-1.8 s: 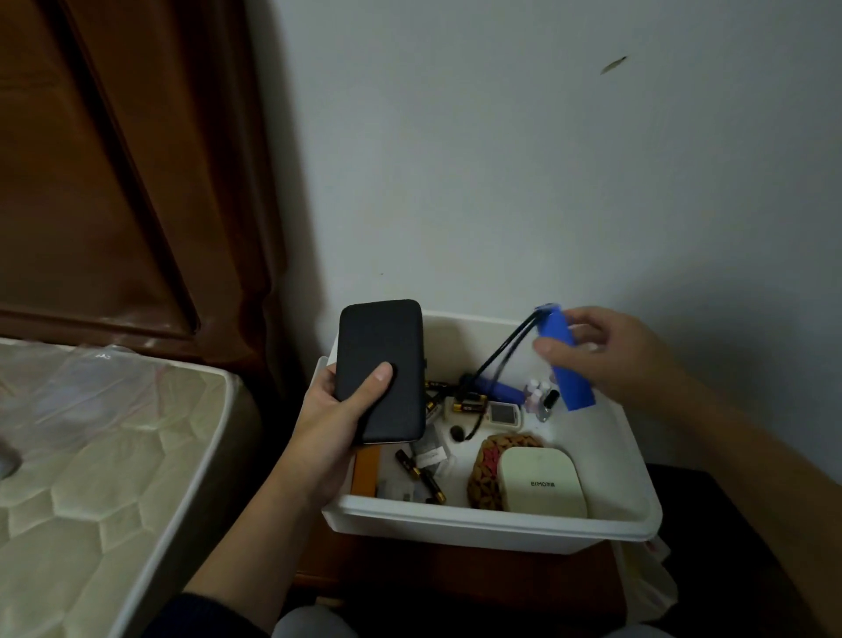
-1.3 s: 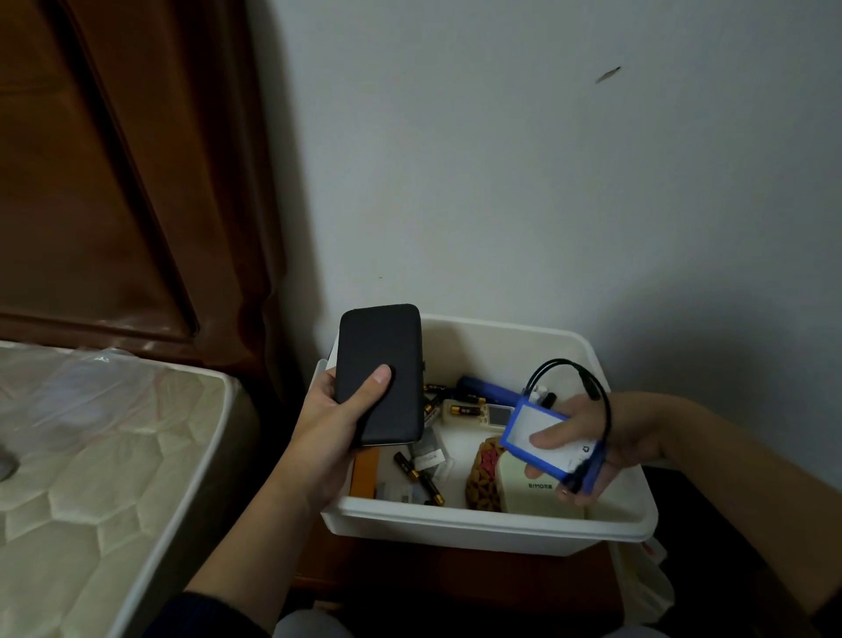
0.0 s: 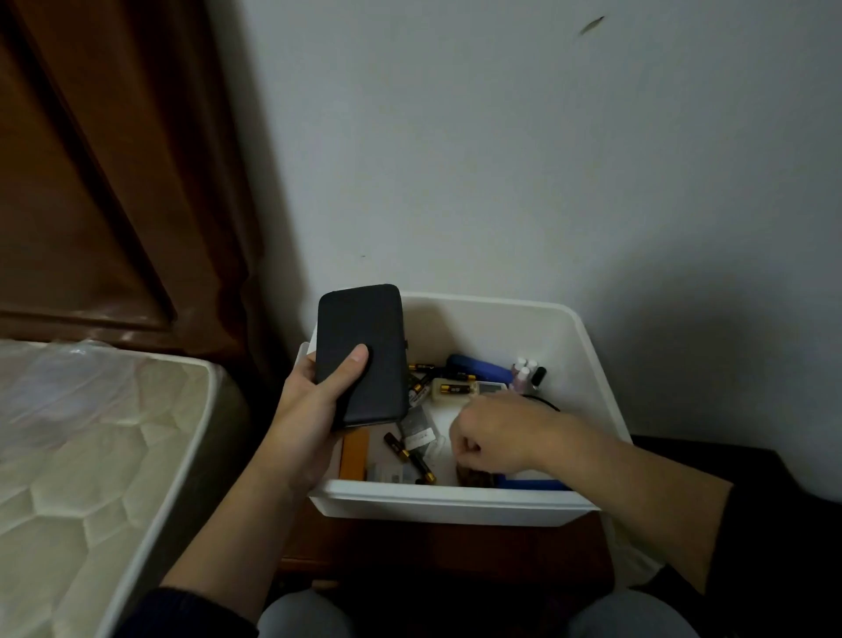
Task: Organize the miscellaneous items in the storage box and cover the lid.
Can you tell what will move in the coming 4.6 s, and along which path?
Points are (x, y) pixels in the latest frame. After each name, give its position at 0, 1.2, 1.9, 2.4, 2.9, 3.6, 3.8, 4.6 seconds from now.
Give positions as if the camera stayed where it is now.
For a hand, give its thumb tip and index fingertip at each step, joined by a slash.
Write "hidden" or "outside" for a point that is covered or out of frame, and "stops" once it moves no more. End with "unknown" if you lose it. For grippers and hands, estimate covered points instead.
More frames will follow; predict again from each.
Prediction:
black rectangular case: (360, 355) (360, 350) (362, 352) (390, 394) (420, 433) (396, 444) stops
left hand: (364, 352)/(358, 339) (358, 351)/(352, 342) (365, 354)/(354, 343) (392, 386)/(376, 362) (347, 386)/(322, 342) (344, 399)/(322, 358) (345, 408)/(332, 367) (353, 407)/(358, 377)
right hand: (462, 454)/(461, 460) (426, 492)/(414, 492) (442, 446)/(433, 445) (434, 357)/(411, 367) (428, 395)/(424, 383) (400, 419)/(410, 409) (397, 421)/(415, 412) (438, 397)/(426, 384)

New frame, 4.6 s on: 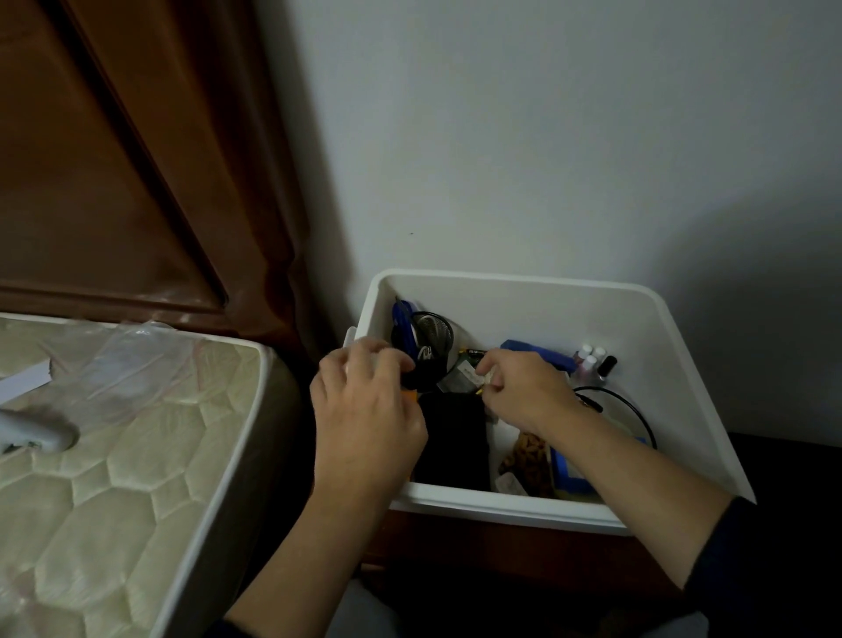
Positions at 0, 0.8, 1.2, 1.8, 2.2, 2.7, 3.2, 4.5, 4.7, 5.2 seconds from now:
black rectangular case: (454, 442) (458, 463) (462, 454) (459, 451) (458, 453) (466, 454) (468, 454) (456, 454) stops
small white box with barcode label: hidden (505, 388) (514, 375) hidden hidden hidden (524, 381) (518, 369) (506, 362) (476, 396)
left hand: (402, 400)/(406, 367) (478, 436)/(468, 385) (469, 442)/(473, 399) (463, 441)/(461, 422) (483, 410)/(459, 389) (455, 429)/(459, 376) (483, 416)/(463, 385) (500, 416)/(482, 390) (454, 411)/(462, 390) (382, 364)/(346, 312)
right hand: (492, 388)/(478, 373) (513, 394)/(498, 372) (519, 378)/(503, 355) (462, 417)/(443, 389) (487, 393)/(466, 371) (512, 385)/(481, 382) (531, 384)/(511, 354) (515, 377)/(517, 363) (502, 363)/(508, 339) (478, 378)/(468, 360)

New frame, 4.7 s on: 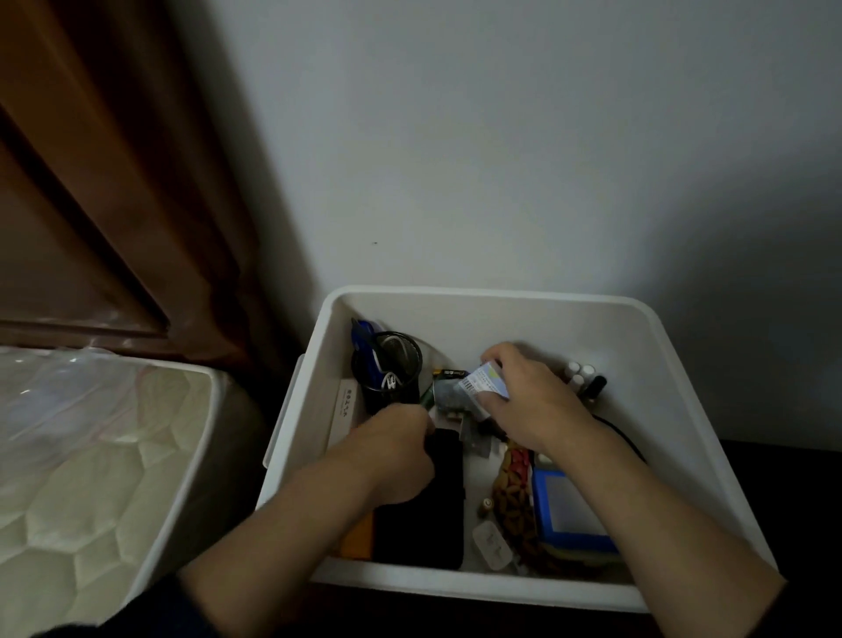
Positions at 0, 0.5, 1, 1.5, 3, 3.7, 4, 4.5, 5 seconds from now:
small white box with barcode label: (483, 387) (450, 426) (426, 436) (429, 433) (410, 454) (373, 516) (369, 528) (366, 540) (368, 538)
left hand: (421, 451)/(432, 423) (332, 401)/(288, 341) (338, 414)/(296, 351) (343, 421)/(296, 352) (341, 370)/(320, 352) (300, 365)/(305, 347) (300, 367)/(304, 347) (300, 366)/(303, 347) (313, 378)/(299, 344)
right hand: (477, 390)/(483, 362) (450, 408)/(439, 386) (447, 459)/(449, 444) (485, 500)/(472, 487) (418, 490)/(420, 435) (378, 522)/(375, 468) (373, 526)/(373, 490) (345, 505)/(383, 503) (428, 378)/(441, 432)

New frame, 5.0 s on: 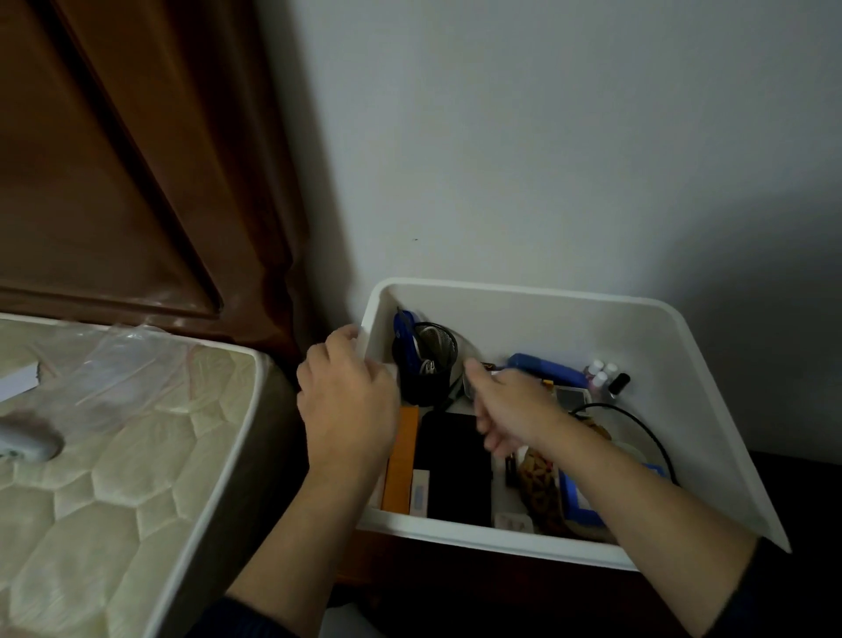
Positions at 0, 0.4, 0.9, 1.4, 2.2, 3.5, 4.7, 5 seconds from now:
clear plastic case with white label: (485, 384) (485, 384) (476, 385) (475, 393) (449, 472) stops
clear plastic case with white label: (502, 420) (502, 420) hidden hidden (499, 415) (454, 425) (444, 456) (444, 456)
left hand: (367, 357)/(353, 326) (470, 416)/(485, 402) (460, 434)/(459, 424) (454, 428)/(456, 420) (414, 398)/(428, 375) (401, 390)/(390, 354) (399, 389)/(391, 362) (400, 391)/(392, 366)
right hand: (466, 365)/(474, 415) (518, 380)/(509, 365) (500, 394)/(486, 366) (489, 400)/(488, 373) (500, 408)/(503, 401) (450, 429)/(464, 427) (511, 409)/(499, 378) (524, 414)/(500, 385)

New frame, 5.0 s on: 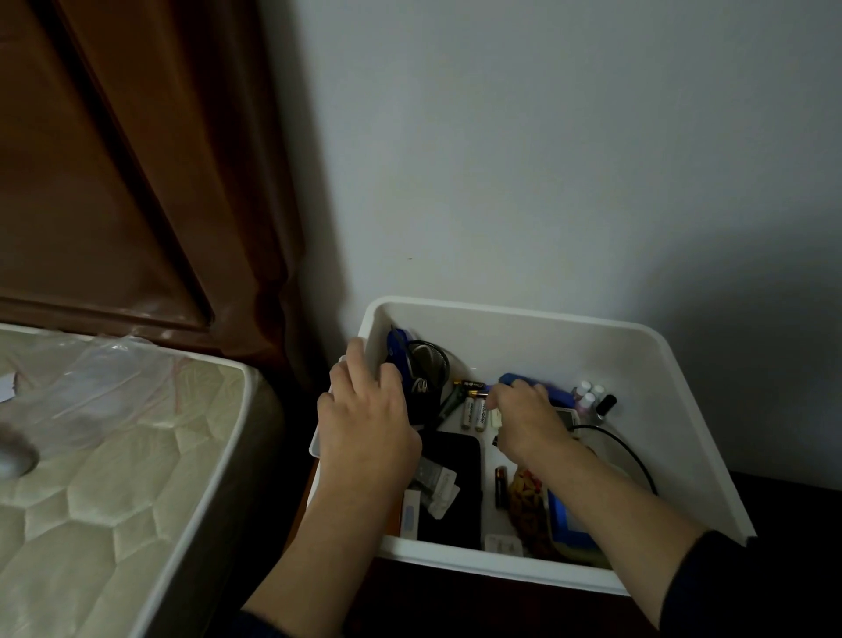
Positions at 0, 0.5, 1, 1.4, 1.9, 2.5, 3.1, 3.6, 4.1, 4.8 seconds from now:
small green tube: (451, 401) (451, 401) (491, 389) (529, 377) (586, 359) (605, 359) (613, 380) (609, 407) (603, 411) (610, 414)
left hand: (393, 410)/(385, 384) (392, 411)/(385, 386) (391, 410)/(386, 383) (390, 412)/(386, 385) (469, 426)/(479, 387) (604, 554)/(588, 470) (594, 554)/(589, 458) (593, 552)/(584, 454) (592, 550)/(581, 457) (503, 422)/(503, 414)
right hand: (514, 434)/(490, 405) (472, 421)/(458, 420) (450, 412)/(449, 417) (463, 404)/(452, 402) (586, 376)/(601, 359) (605, 364)/(604, 356) (610, 378)/(619, 369) (616, 407)/(616, 396) (623, 402)/(619, 399) (554, 392)/(543, 375)

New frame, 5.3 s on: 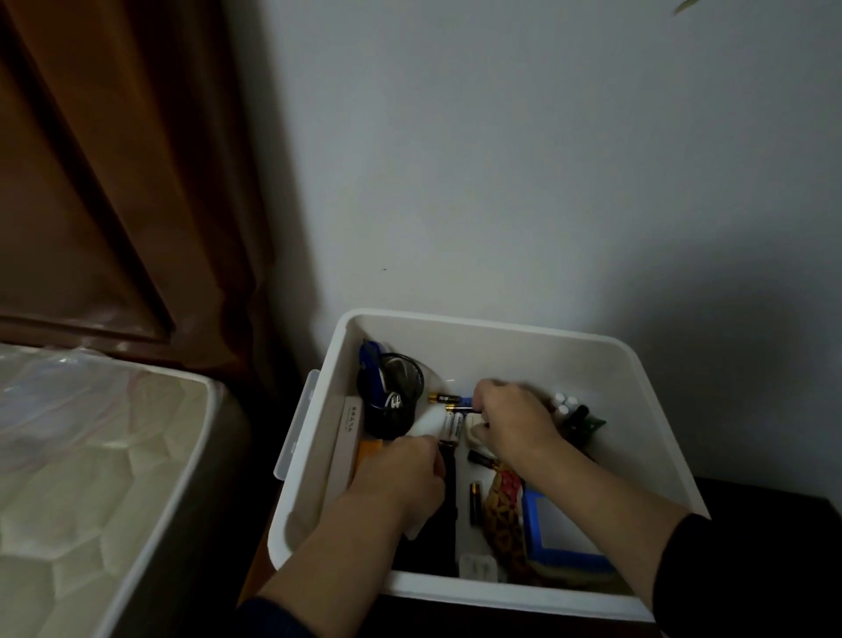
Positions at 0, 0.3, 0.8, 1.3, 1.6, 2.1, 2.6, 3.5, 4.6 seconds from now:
black and gold battery: (483, 460) (483, 460) (483, 460) (464, 465) (462, 441) (456, 430) hidden hidden hidden
black and gold battery: (462, 409) (462, 409) (462, 409) (462, 409) (462, 409) (454, 406) (446, 402) (434, 398) (434, 406)
left hand: (431, 473)/(441, 466) (429, 479)/(436, 469) (435, 483)/(444, 478) (432, 485)/(440, 479) (453, 474)/(440, 446) (466, 440)/(470, 421) (341, 361)/(370, 338) (370, 386)/(386, 363) (371, 385)/(390, 360)
right hand: (483, 425)/(484, 402) (482, 428)/(474, 419) (477, 474)/(490, 447) (472, 487)/(468, 459) (466, 452)/(467, 444) (452, 408)/(446, 425) (456, 402)/(452, 399) (460, 412)/(454, 403) (451, 415)/(446, 418)

